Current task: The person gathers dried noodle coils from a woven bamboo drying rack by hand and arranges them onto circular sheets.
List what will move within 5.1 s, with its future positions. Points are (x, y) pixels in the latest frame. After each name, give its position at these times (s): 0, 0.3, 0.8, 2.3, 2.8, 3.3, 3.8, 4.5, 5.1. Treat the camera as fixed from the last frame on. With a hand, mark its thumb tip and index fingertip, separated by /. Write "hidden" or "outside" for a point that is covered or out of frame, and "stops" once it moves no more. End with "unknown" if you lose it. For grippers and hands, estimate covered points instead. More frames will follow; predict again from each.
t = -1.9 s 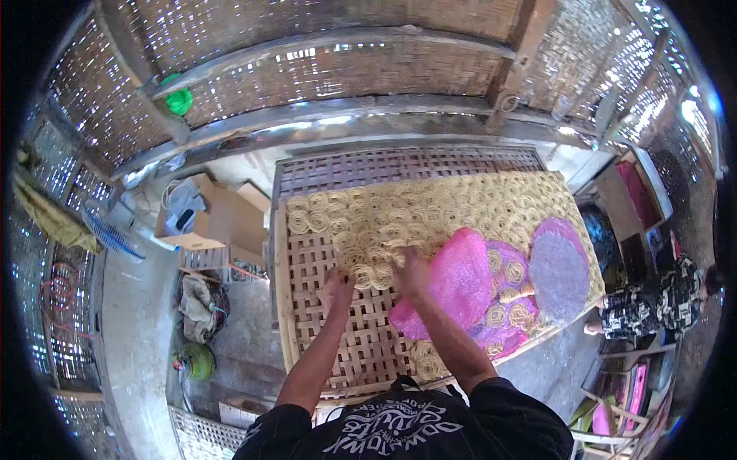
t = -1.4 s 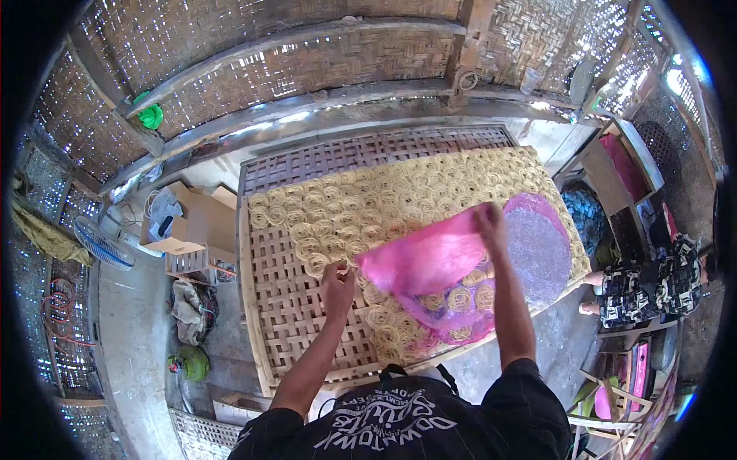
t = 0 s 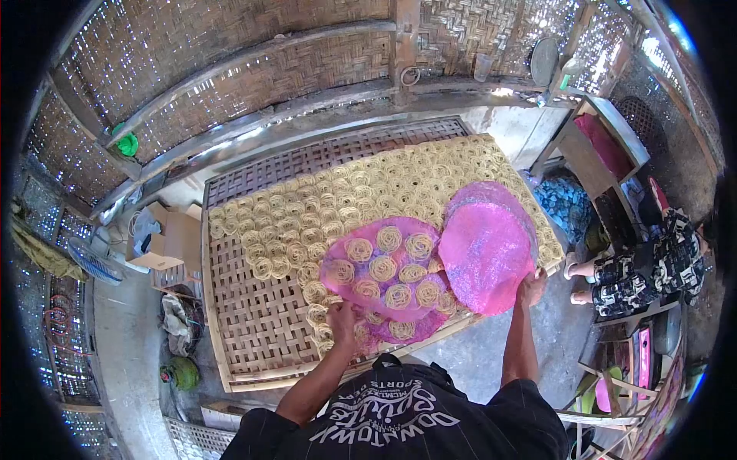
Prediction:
dried noodle coil: (359, 250) (359, 250) (358, 249) (357, 251) (355, 253) (360, 236) (299, 298) (284, 281) hidden
left hand: (350, 299)/(354, 304) (363, 304)/(351, 303) (375, 323)/(353, 301) (369, 328)/(364, 315) (346, 274)/(344, 268) (334, 265)/(329, 257) (301, 300)/(300, 298) (281, 280)/(274, 276) (294, 291)/(289, 282)
right hand: (531, 270)/(540, 267) (454, 269)/(454, 263) (419, 229)/(422, 226) (450, 284)/(460, 285) (355, 263)/(356, 256) (359, 223)/(361, 226) (303, 291)/(305, 289) (293, 275)/(290, 269) (327, 281)/(333, 273)

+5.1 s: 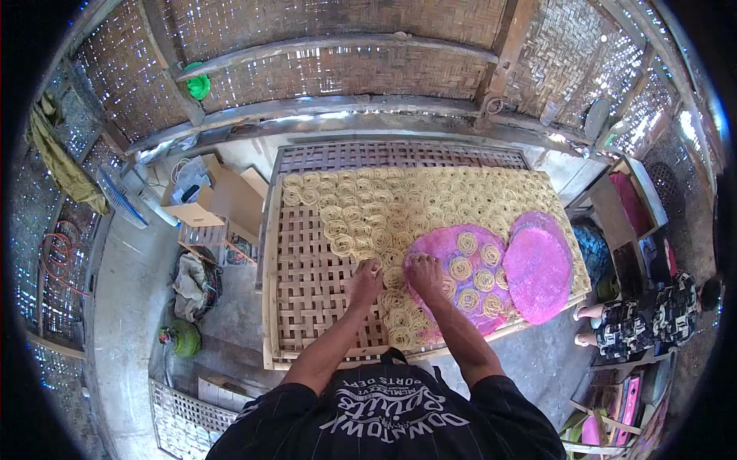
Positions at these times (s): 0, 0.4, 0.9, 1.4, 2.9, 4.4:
dried noodle coil: (416, 262) (436, 260) (437, 257) (390, 258) (347, 262) hidden
dried noodle coil: (466, 243) (466, 243) (466, 243) (466, 243) (467, 243) (367, 277)
left hand: (380, 273)/(376, 262) (395, 276)/(392, 263) (417, 301)/(420, 287) (377, 256)/(383, 258) (335, 266)/(332, 254) (366, 273)/(363, 271)
right hand: (410, 269)/(416, 263) (432, 247)/(431, 249) (442, 244)/(441, 244) (407, 242)/(399, 242) (459, 241)/(465, 241) (375, 273)/(378, 268)

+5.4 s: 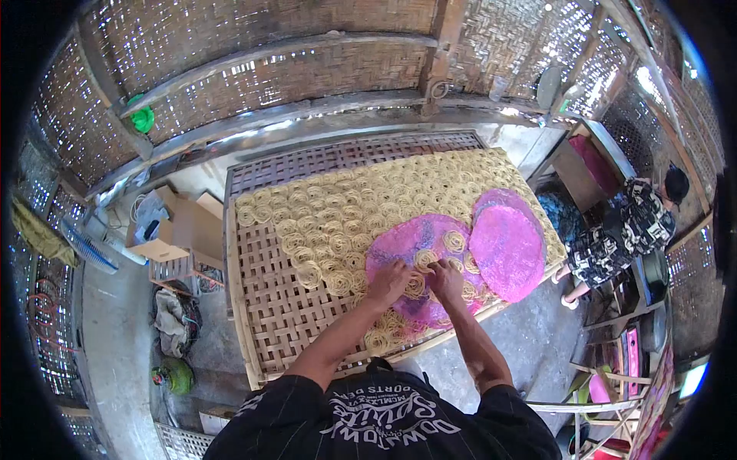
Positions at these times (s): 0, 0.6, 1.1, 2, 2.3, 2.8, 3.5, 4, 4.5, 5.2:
dried noodle coil: (426, 260) (435, 255) (388, 250) (344, 301) (344, 301) (344, 301) hidden hidden hidden hidden
dried noodle coil: (412, 284) (412, 284) (412, 284) (412, 284) (410, 280) (412, 277) (352, 311) (351, 316) stops
left hand: (408, 276)/(409, 269) (425, 264)/(427, 257) (384, 243)/(380, 242) (386, 298)/(389, 288) (404, 296)/(409, 285) (412, 268)/(409, 264) (347, 307)/(344, 305) (340, 316)/(334, 313) (437, 284)/(433, 275) (451, 260)/(448, 251)
right hand: (430, 273)/(429, 266) (434, 259)/(438, 254) (398, 242)/(394, 240) (410, 298)/(411, 289) (416, 296)/(414, 291) (421, 271)/(420, 269) (362, 305)/(359, 301) (356, 310)/(357, 302) (455, 279)/(454, 273) (459, 249)/(457, 253)

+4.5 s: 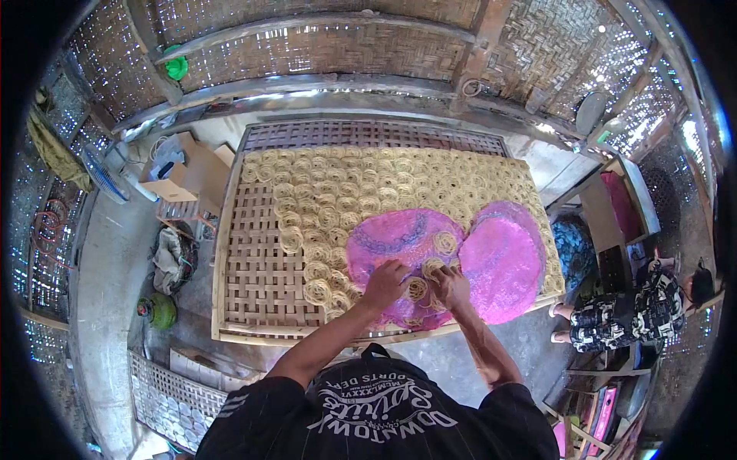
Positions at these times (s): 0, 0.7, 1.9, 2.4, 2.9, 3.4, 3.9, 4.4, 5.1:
dried noodle coil: (433, 268) (445, 258) (322, 314) (319, 316) (319, 316) hidden hidden hidden hidden
dried noodle coil: (416, 289) (416, 289) (416, 289) (416, 285) (428, 274) (343, 263) (291, 255) (295, 257) hidden
dried noodle coil: (444, 243) (444, 243) (444, 243) (444, 243) (444, 243) (444, 243) (444, 243) (444, 243) (459, 237)
left hand: (409, 281)/(407, 270) (434, 260)/(434, 250) (312, 312)/(307, 308) (404, 300)/(409, 290) (424, 273)/(420, 269) (338, 258)/(336, 255) (285, 256)/(279, 252) (283, 259)/(279, 252) (323, 252)/(320, 242)
right hand: (432, 281)/(433, 274) (445, 251)/(444, 255) (336, 308)/(336, 291) (407, 299)/(413, 293) (432, 267)/(429, 270) (347, 253)/(346, 251) (294, 250)/(296, 246) (389, 241)/(395, 235) (469, 229)/(465, 235)

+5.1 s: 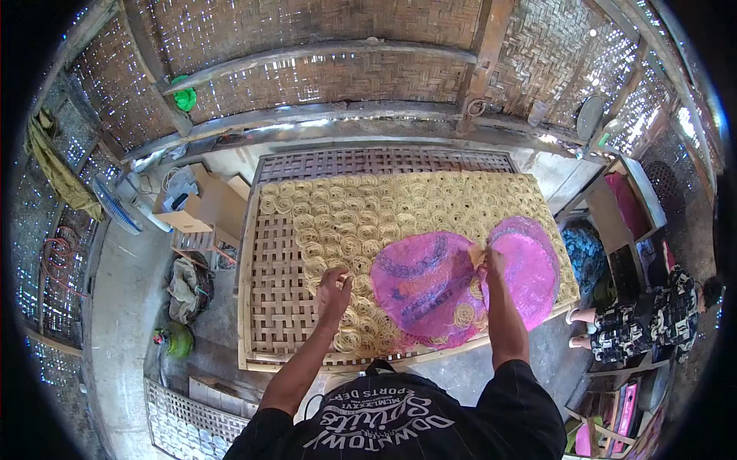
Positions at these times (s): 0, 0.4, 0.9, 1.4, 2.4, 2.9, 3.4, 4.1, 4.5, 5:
dried noodle coil: (477, 256) (422, 259) (325, 304) (322, 301) (321, 302) hidden hidden hidden hidden hidden
dried noodle coil: (477, 287) (477, 287) (477, 287) (477, 287) (489, 281) (369, 292) (323, 325) (327, 321) hidden hidden
left hand: (351, 281)/(347, 271) (387, 270)/(389, 267) (322, 308)/(318, 306) (312, 305)/(305, 301) (315, 308)/(308, 303) (330, 306)/(325, 295) (320, 321)/(315, 317) (324, 316)/(319, 308) (361, 308)/(356, 299) (398, 307)/(391, 295)
right hand: (486, 247)/(482, 254) (431, 246)/(424, 248) (331, 299)/(334, 292) (344, 290)/(348, 282) (491, 268)/(490, 271) (384, 279)/(380, 276) (326, 316)/(327, 310) (443, 312)/(452, 309) (462, 308)/(468, 314) (482, 294)/(472, 293)

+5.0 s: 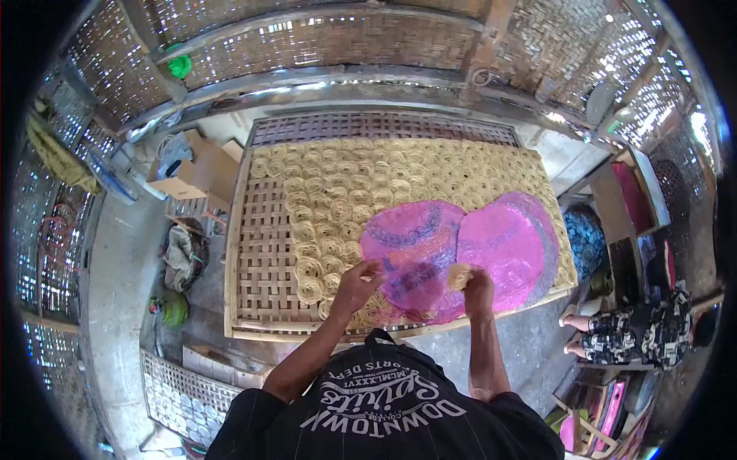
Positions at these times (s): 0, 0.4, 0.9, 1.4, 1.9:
dried noodle coil: (458, 276) (333, 295) (306, 308) (321, 309) (321, 309)
left hand: (384, 278)/(378, 264) (326, 297)/(323, 291) (303, 313)/(295, 309) (304, 310)/(295, 303) (325, 306)/(316, 298)
right hand: (475, 270)/(464, 268) (339, 291)/(339, 285) (310, 308)/(312, 298) (388, 277)/(396, 263) (386, 277)/(391, 265)

